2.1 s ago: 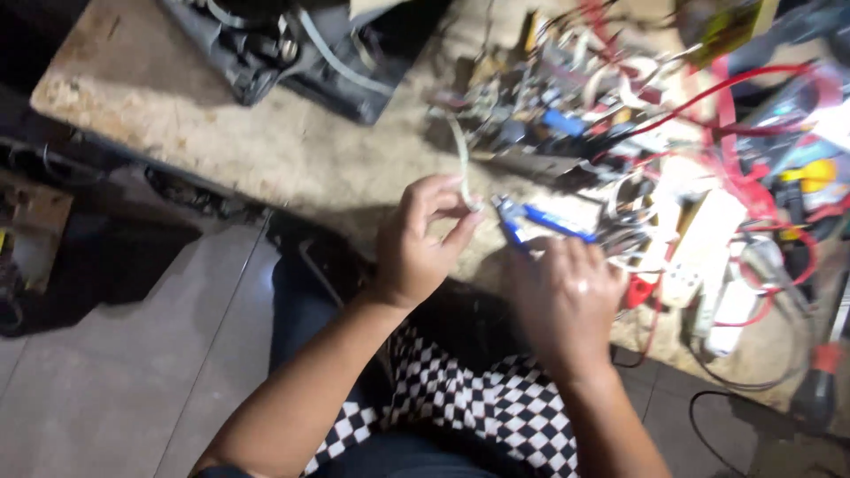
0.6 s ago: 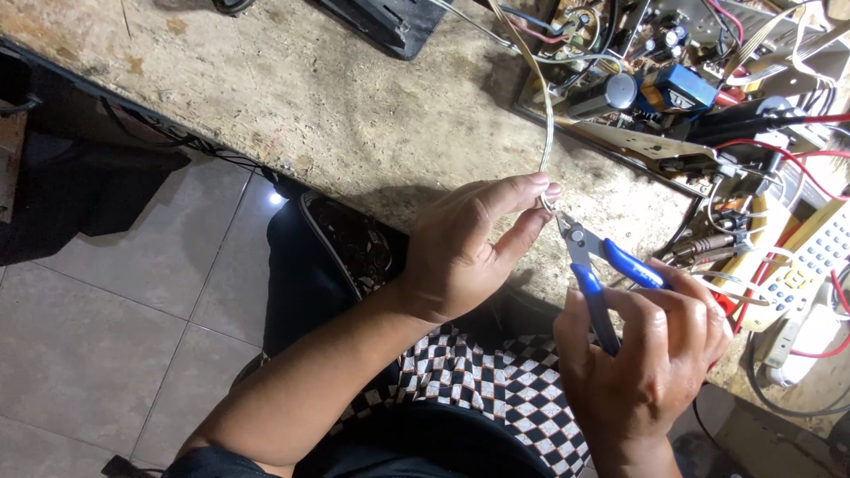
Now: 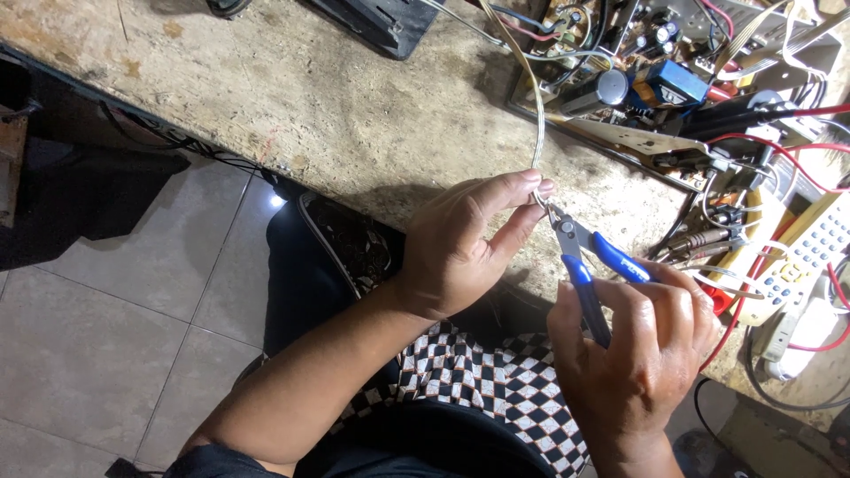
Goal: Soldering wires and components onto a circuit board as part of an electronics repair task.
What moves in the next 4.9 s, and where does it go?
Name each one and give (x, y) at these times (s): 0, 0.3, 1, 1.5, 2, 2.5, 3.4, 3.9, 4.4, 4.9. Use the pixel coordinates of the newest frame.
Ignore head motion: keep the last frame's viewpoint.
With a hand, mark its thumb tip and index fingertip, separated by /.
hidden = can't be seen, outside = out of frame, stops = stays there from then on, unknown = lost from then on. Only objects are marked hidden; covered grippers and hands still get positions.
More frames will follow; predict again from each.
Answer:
blue-handled flush cutters: (591, 262) (590, 261) (592, 263) (591, 264) (599, 264) (606, 275) (614, 240) (588, 216) stops
cream ribbon cable with connector: (538, 104) (537, 106) (537, 105) (537, 107) (542, 109) (558, 84) stops
left hand: (545, 211)/(527, 180) (546, 211)/(530, 180) (546, 213)/(533, 184) (547, 212)/(536, 186) (547, 213)/(531, 194) (535, 193)/(523, 161) (513, 229)/(535, 215) (544, 270)/(535, 246) (544, 266)/(541, 255) (576, 148)/(550, 147)
right hand: (574, 280)/(600, 289) (574, 280)/(601, 288) (577, 284)/(604, 290) (578, 283)/(602, 293) (593, 283)/(612, 289) (619, 299)/(617, 306) (598, 264)/(623, 266) (532, 289)/(558, 276) (544, 274)/(558, 271) (535, 239)/(545, 233)

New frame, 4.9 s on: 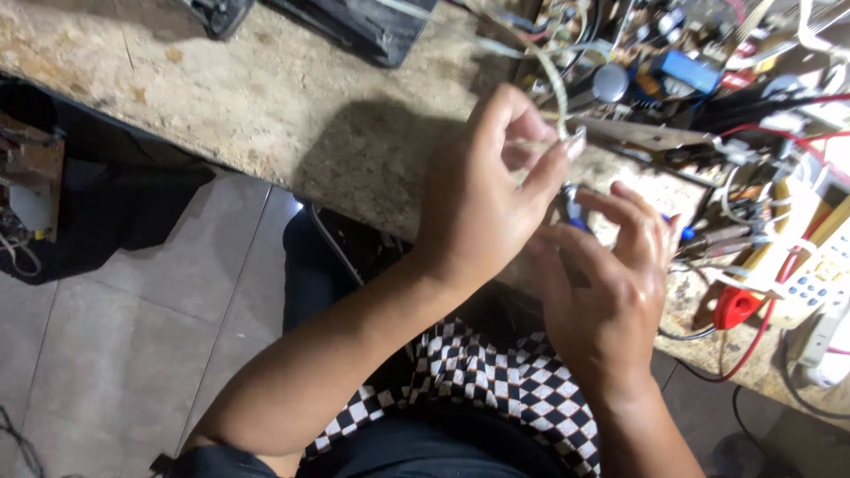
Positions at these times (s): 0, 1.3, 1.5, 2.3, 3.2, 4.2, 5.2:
cream ribbon cable with connector: (554, 80) (517, 106) (517, 103) (512, 104) (511, 107) (521, 105) (527, 100)
left hand: (571, 143)/(542, 144) (508, 175)/(513, 167) (501, 175)/(513, 166) (509, 175)/(511, 168) (502, 177)/(512, 174) (521, 201)/(525, 187) (519, 206)/(519, 197)
right hand: (538, 239)/(548, 233) (525, 215)/(525, 212) (523, 213)/(525, 211) (529, 233)/(536, 228) (531, 228)/(533, 225) (585, 224)/(585, 226) (571, 219)/(567, 217)

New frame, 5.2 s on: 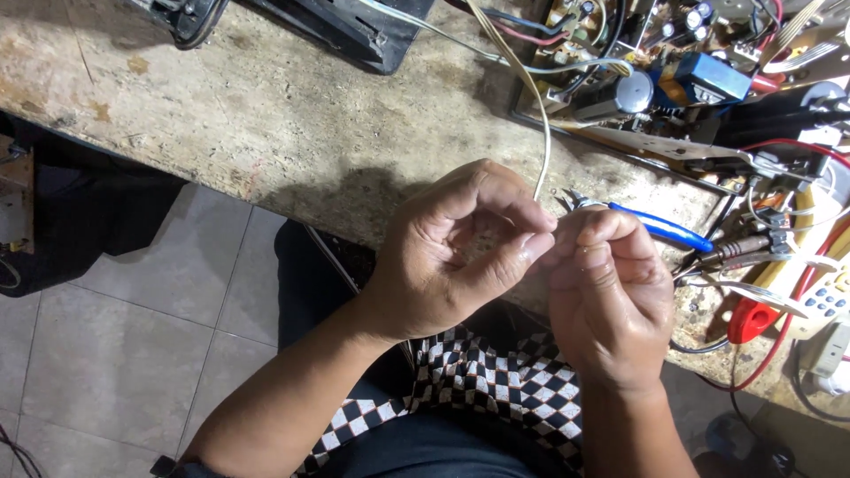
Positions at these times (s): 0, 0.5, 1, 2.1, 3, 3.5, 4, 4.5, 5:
cream ribbon cable with connector: (545, 119) (537, 124) (539, 125) (539, 121) (500, 122) (503, 126) (503, 127) (511, 127) (503, 127)
left hand: (539, 242)/(539, 233) (540, 252)/(535, 239) (541, 252)/(532, 239) (546, 250)/(532, 238) (553, 254)/(539, 239) (559, 248)/(548, 234) (558, 241)/(547, 231) (562, 241)/(544, 235) (543, 243)/(531, 241)
right hand: (588, 243)/(585, 242) (583, 247)/(584, 245) (579, 251)/(573, 239) (576, 237)/(561, 247) (586, 231)/(572, 230) (588, 226)/(573, 222) (590, 225)/(575, 222) (588, 230)/(575, 227) (577, 234)/(562, 223)

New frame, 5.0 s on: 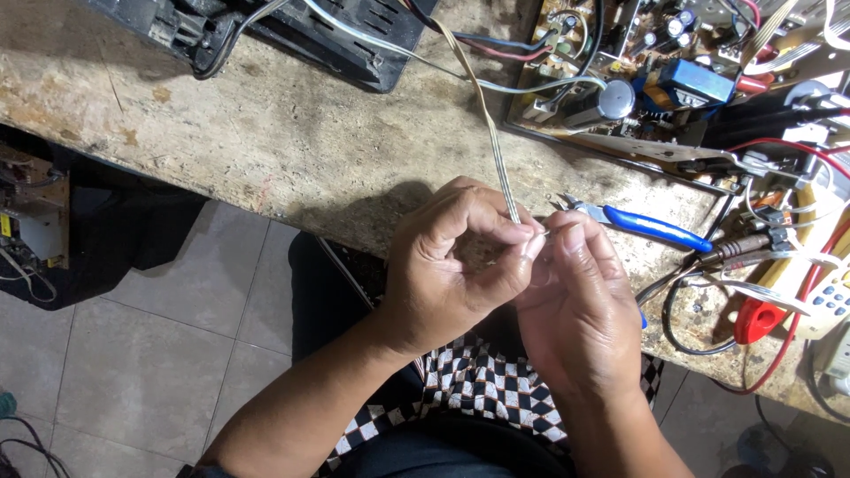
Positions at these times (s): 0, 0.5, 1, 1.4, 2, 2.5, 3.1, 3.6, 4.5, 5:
right hand: (570, 235)/(556, 225) (571, 238)/(554, 232) (578, 243)/(558, 230) (573, 240)/(558, 237) (576, 246)/(571, 236) (573, 241)/(563, 238) (584, 250)/(577, 235) (574, 239)/(564, 247) (570, 241)/(564, 237) (564, 246)/(559, 241)

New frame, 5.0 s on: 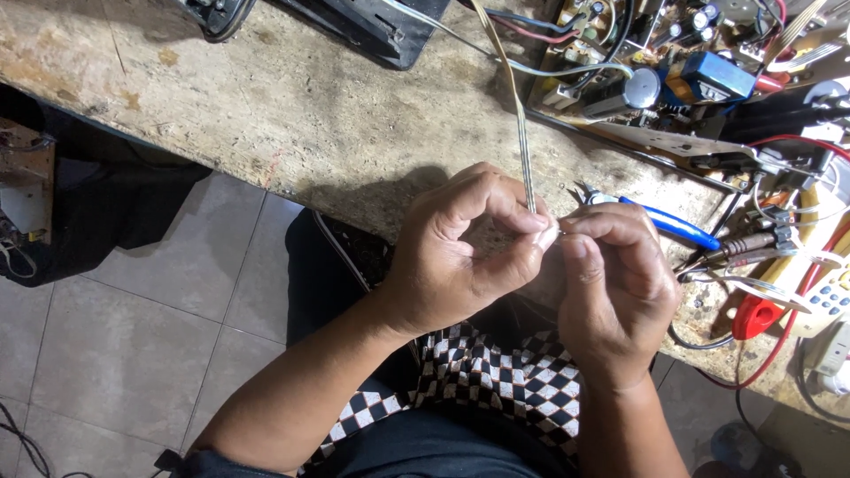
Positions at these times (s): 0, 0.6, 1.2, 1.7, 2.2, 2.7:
cream ribbon cable with connector: (521, 122) (520, 123) (518, 120) (514, 109) (429, 99) (446, 105)
left hand: (547, 238)/(532, 234) (547, 241)/(531, 236) (546, 239)/(530, 236) (542, 235)/(525, 236) (460, 180)/(445, 178) (470, 179)/(457, 174)
right hand: (577, 236)/(572, 231) (573, 241)/(577, 230) (577, 227)/(575, 225) (618, 233)/(606, 195) (749, 428)/(757, 410) outside

